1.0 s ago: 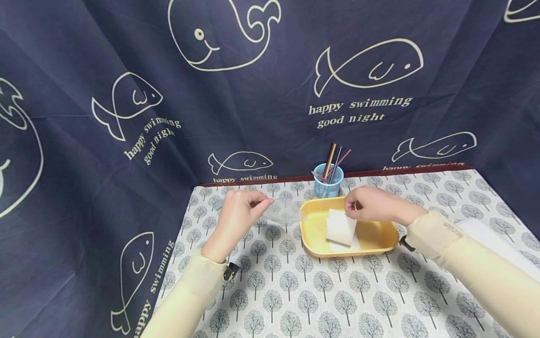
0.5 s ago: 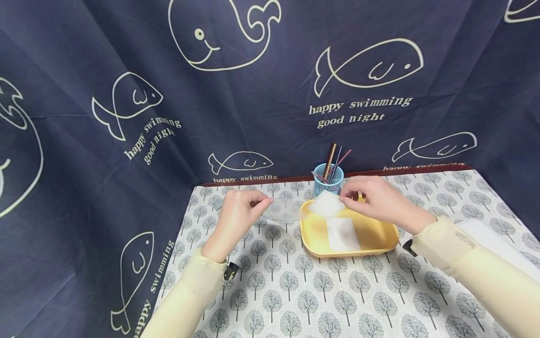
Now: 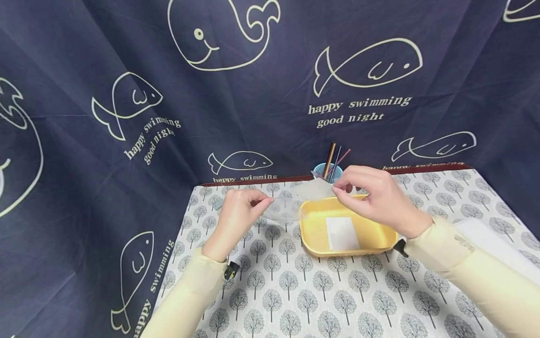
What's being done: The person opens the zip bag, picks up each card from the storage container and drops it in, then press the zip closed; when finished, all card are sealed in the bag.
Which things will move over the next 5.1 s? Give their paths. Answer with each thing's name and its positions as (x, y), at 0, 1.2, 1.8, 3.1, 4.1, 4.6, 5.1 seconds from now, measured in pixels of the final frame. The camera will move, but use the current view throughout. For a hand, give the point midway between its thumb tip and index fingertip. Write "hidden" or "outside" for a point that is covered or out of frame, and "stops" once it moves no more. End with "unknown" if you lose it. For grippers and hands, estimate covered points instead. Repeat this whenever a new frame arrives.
thin white square card: (314, 192) (283, 211) (280, 213) (279, 211) hidden hidden hidden
right hand: (342, 191) (303, 212) (293, 215) (296, 215) (335, 210) (347, 228) (346, 231)

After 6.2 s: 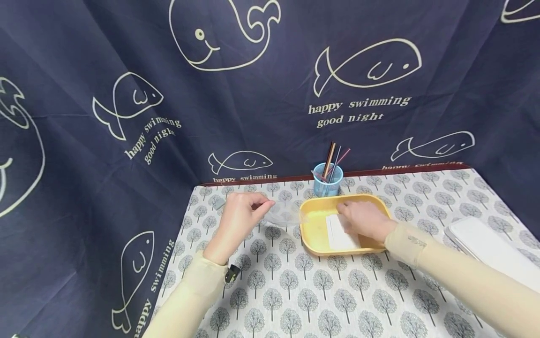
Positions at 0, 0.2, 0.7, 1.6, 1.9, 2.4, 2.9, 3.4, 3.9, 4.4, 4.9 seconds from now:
thin white square card: (341, 232) (342, 231) (345, 231) (327, 199) (318, 190) (305, 203) (291, 213) (284, 214) (282, 215) stops
right hand: (349, 221) (352, 216) (353, 221) (348, 197) (345, 190) (331, 203) (312, 214) (301, 216) (296, 217) stops

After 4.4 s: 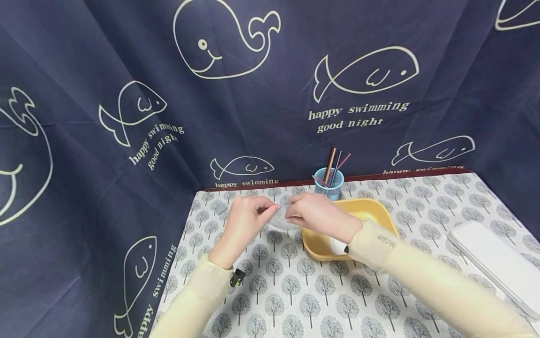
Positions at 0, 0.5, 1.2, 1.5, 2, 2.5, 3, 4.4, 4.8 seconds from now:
thin white square card: (337, 247) (337, 247) (337, 247) (337, 247) (337, 247) (337, 247) (337, 247) (339, 226) (331, 215)
right hand: (294, 221) (297, 220) (322, 209) (336, 210) (346, 226) (347, 236) (348, 236) (352, 218) (349, 210)

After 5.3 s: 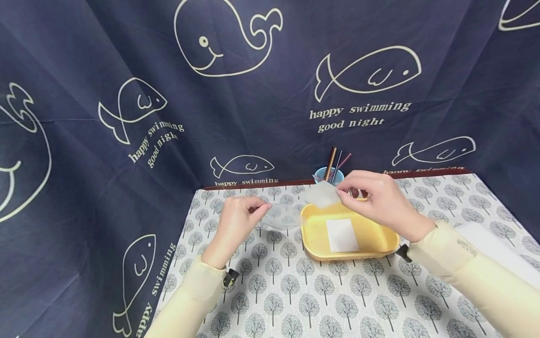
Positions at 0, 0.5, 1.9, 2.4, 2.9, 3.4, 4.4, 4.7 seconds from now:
thin white square card: (321, 195) (302, 201) (282, 219) (280, 220) (279, 219) (277, 217) hidden hidden
right hand: (345, 194) (329, 201) (296, 222) (292, 224) (291, 223) (290, 220) (321, 211) (336, 211)

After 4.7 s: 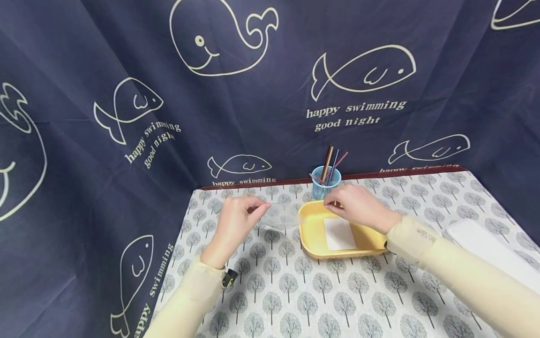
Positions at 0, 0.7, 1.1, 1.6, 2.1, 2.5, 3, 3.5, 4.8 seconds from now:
thin white square card: (339, 234) (339, 234) (339, 234) (339, 234) (340, 234) (342, 234) (338, 223) (332, 194) (306, 229)
right hand: (333, 209) (342, 232) (347, 236) (349, 237) (347, 226) (350, 222) (353, 213) (350, 192) (309, 217)

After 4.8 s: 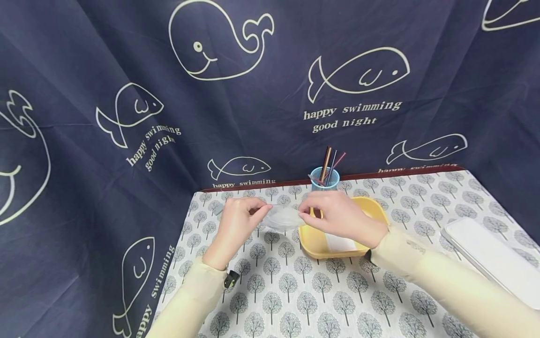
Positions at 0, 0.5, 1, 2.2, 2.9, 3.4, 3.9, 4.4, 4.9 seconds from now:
right hand: (306, 216) (298, 219) (293, 220) (287, 221) (294, 215) (318, 207) (340, 222) (341, 234) (344, 236)

